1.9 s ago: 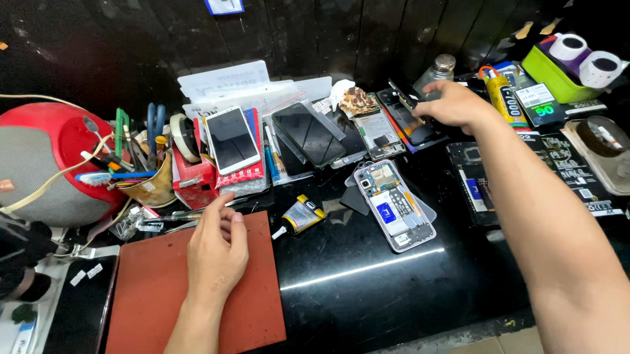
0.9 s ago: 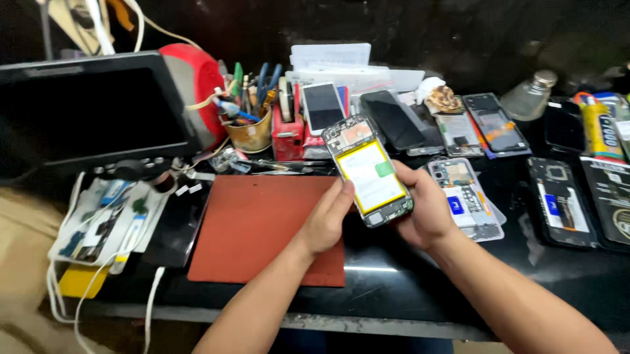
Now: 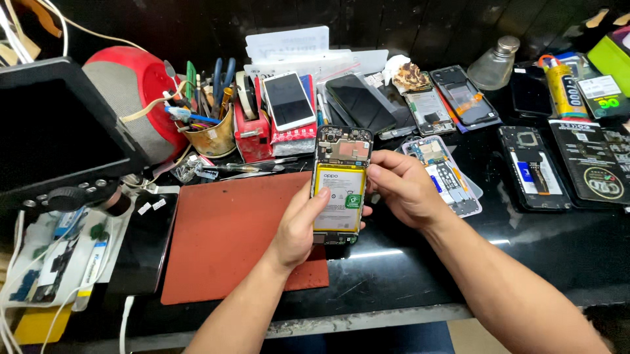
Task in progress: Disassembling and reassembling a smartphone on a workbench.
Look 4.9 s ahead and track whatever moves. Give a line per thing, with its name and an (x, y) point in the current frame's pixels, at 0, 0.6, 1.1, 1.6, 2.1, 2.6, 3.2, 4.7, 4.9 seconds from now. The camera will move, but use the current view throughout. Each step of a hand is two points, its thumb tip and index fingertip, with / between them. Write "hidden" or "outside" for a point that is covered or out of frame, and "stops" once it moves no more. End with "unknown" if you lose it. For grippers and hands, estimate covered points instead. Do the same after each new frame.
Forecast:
opened OPPO smartphone with yellow-edged battery: (341, 185) (334, 184) (312, 171) (306, 173) (304, 172) stops
black plastic phone mid-frame: (463, 95) (463, 95) (463, 95) (463, 95) (463, 92) (459, 92) (463, 89) (468, 83) (476, 75)
left hand: (328, 192)/(353, 179) (315, 188)/(343, 170) (289, 170)/(325, 156) (283, 172)/(314, 150) (280, 171)/(312, 150) (279, 170)/(313, 150) (278, 170)/(312, 150) (280, 169)/(305, 145) (278, 169)/(306, 146)
right hand: (375, 167)/(361, 162) (355, 178)/(347, 161) (376, 190)/(365, 169) (528, 253)/(502, 262) (457, 122)/(483, 95) (465, 122)/(478, 107) (470, 121)/(478, 119) (486, 103)/(493, 105) (492, 101)/(498, 102)

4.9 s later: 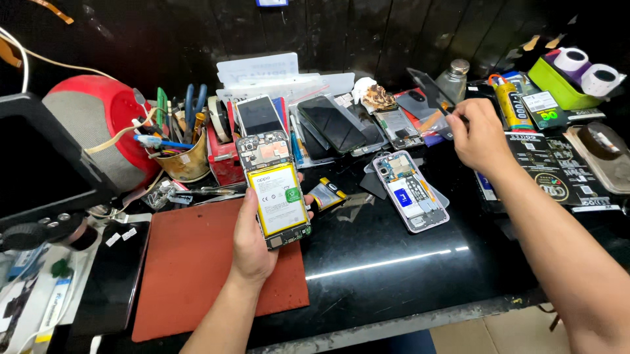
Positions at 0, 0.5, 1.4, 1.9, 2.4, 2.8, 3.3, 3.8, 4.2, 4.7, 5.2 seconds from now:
opened OPPO smartphone with yellow-edged battery: (274, 190) (231, 193) (202, 182) (184, 181) (248, 190) (253, 188) (280, 196) (280, 201) (227, 196) (316, 222) (322, 226)
black plastic phone mid-frame: (434, 94) (344, 179) (245, 267) (261, 240) (323, 173) (320, 188) (322, 191) (332, 178) (286, 240) (274, 236) (274, 236)
left hand: (252, 191)/(280, 166) (184, 212)/(251, 176) (160, 196)/(222, 164) (152, 200)/(207, 158) (229, 204)/(257, 168) (234, 197)/(264, 167) (252, 199)/(290, 173) (241, 199)/(287, 174) (190, 199)/(242, 166) (289, 212)/(333, 207) (297, 228)/(331, 205)
right hand: (450, 117)/(456, 118) (385, 215)/(386, 207) (267, 303)/(266, 260) (294, 257)/(290, 226) (361, 178)/(341, 176) (355, 191)/(327, 189) (341, 226)/(334, 176) (343, 209)/(338, 170) (306, 261)/(299, 218) (348, 201)/(327, 196) (340, 209)/(334, 204)

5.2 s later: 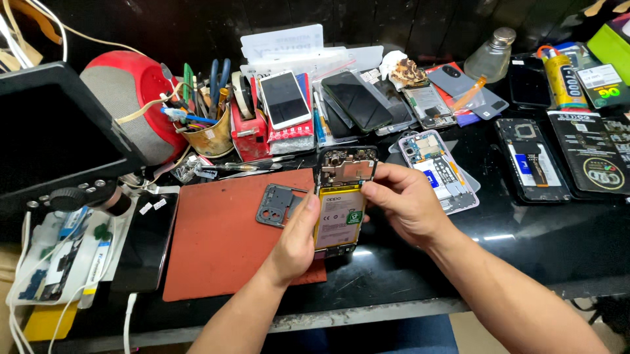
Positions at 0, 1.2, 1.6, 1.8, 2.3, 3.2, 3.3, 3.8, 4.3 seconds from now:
opened OPPO smartphone with yellow-edged battery: (342, 202) (238, 160) (231, 163) (231, 162) (288, 175) (311, 185) (315, 186) stops
black plastic phone mid-frame: (293, 209) (287, 224) (291, 222) (329, 167) (314, 160) (332, 167) (335, 168) (332, 169) (330, 172)
left hand: (316, 202)/(351, 181) (204, 165)/(246, 134) (199, 168)/(236, 133) (205, 167)/(236, 132) (272, 178)/(300, 150) (294, 189)/(321, 160) (302, 192)/(324, 164) (307, 195)/(325, 169) (309, 196)/(321, 165)
right hand: (361, 186)/(355, 181) (309, 247)/(308, 216) (314, 237)/(309, 200) (337, 204)/(345, 168) (330, 208)/(338, 178) (338, 210)/(332, 169) (339, 210)/(333, 170) (337, 213)/(326, 174) (337, 213)/(322, 174)

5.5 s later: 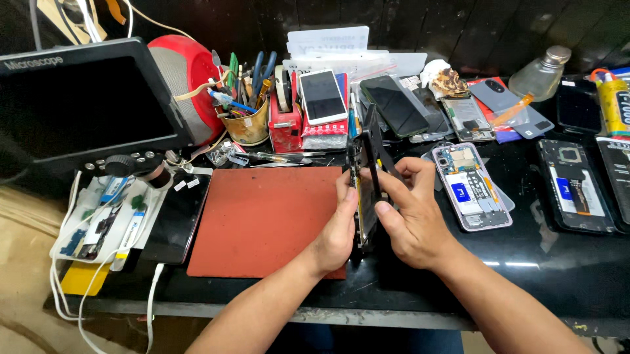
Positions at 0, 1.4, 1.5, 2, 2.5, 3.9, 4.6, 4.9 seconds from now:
opened OPPO smartphone with yellow-edged battery: (356, 195) (353, 182) (354, 181) (347, 179) (343, 178) (320, 175) (375, 203) (375, 209)
black plastic phone mid-frame: (373, 172) (366, 172) (366, 171) (356, 174) (351, 172) (317, 170) (375, 202) (375, 208)
left hand: (353, 193)/(368, 166) (352, 192)/(363, 168) (355, 192)/(363, 164) (350, 184)/(365, 151) (345, 186)/(353, 153) (331, 185)/(342, 151) (365, 214)/(364, 174) (375, 217)/(380, 202)
right hand: (381, 205)/(366, 169) (367, 217)/(360, 176) (370, 214)/(362, 175) (362, 213)/(376, 164) (355, 217)/(351, 174) (352, 209)/(340, 183) (385, 211)/(374, 189) (382, 217)/(372, 195)

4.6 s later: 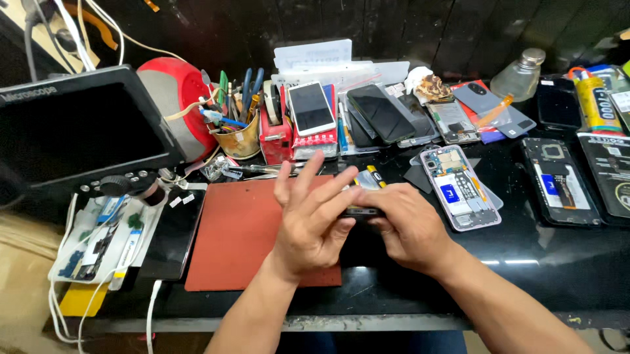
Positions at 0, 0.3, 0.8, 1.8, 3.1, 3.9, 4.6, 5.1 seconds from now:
opened OPPO smartphone with yellow-edged battery: (360, 209) (361, 214) (364, 202) (370, 194) (373, 189) (359, 186) (344, 190) (331, 191)
black plastic phone mid-frame: (360, 208) (361, 213) (364, 199) (370, 190) (372, 180) (358, 176) hidden hidden
left hand: (350, 221)/(348, 181) (359, 223)/(364, 208) (350, 207)/(360, 184) (350, 207)/(354, 177) (339, 196)/(341, 178) (304, 186)/(312, 159) (296, 176)/(301, 152) (288, 180)/(290, 149)
right hand: (372, 217)/(361, 195) (369, 222)/(359, 201) (378, 207)/(368, 192) (396, 193)/(402, 174) (424, 176)/(434, 156) (396, 185)/(406, 165) (368, 199)/(371, 185) (354, 215)/(357, 204)

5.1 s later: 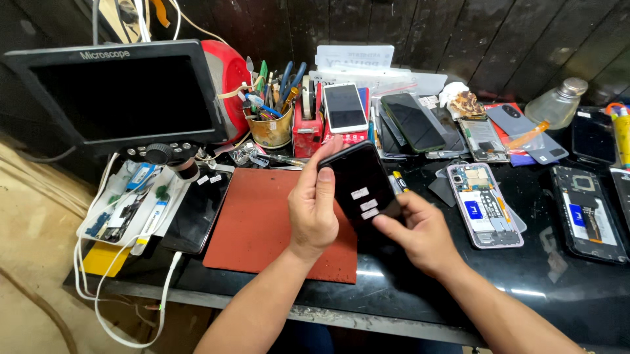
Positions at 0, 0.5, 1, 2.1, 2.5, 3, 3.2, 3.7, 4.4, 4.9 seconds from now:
opened OPPO smartphone with yellow-edged battery: (362, 189) (379, 187) (389, 178) (412, 163) (410, 154) (361, 179) (364, 181) (399, 192) stops
black plastic phone mid-frame: hidden hidden hidden hidden hidden (361, 174) (364, 176) (404, 190) stops
left hand: (328, 171)/(332, 142) (357, 186)/(358, 158) (362, 190)/(356, 152) (381, 199)/(375, 161) (382, 200)/(368, 157) (334, 179)/(356, 154) (340, 183)/(358, 153) (389, 227)/(399, 171) (388, 231)/(401, 174) unknown
right hand: (378, 217)/(382, 207) (374, 214)/(376, 206) (380, 211)/(382, 202) (398, 196)/(400, 186) (402, 194)/(415, 189) (384, 215)/(389, 195) (393, 207)/(397, 193) (397, 203)/(406, 185) (397, 205)/(416, 193) (396, 204)/(407, 195)

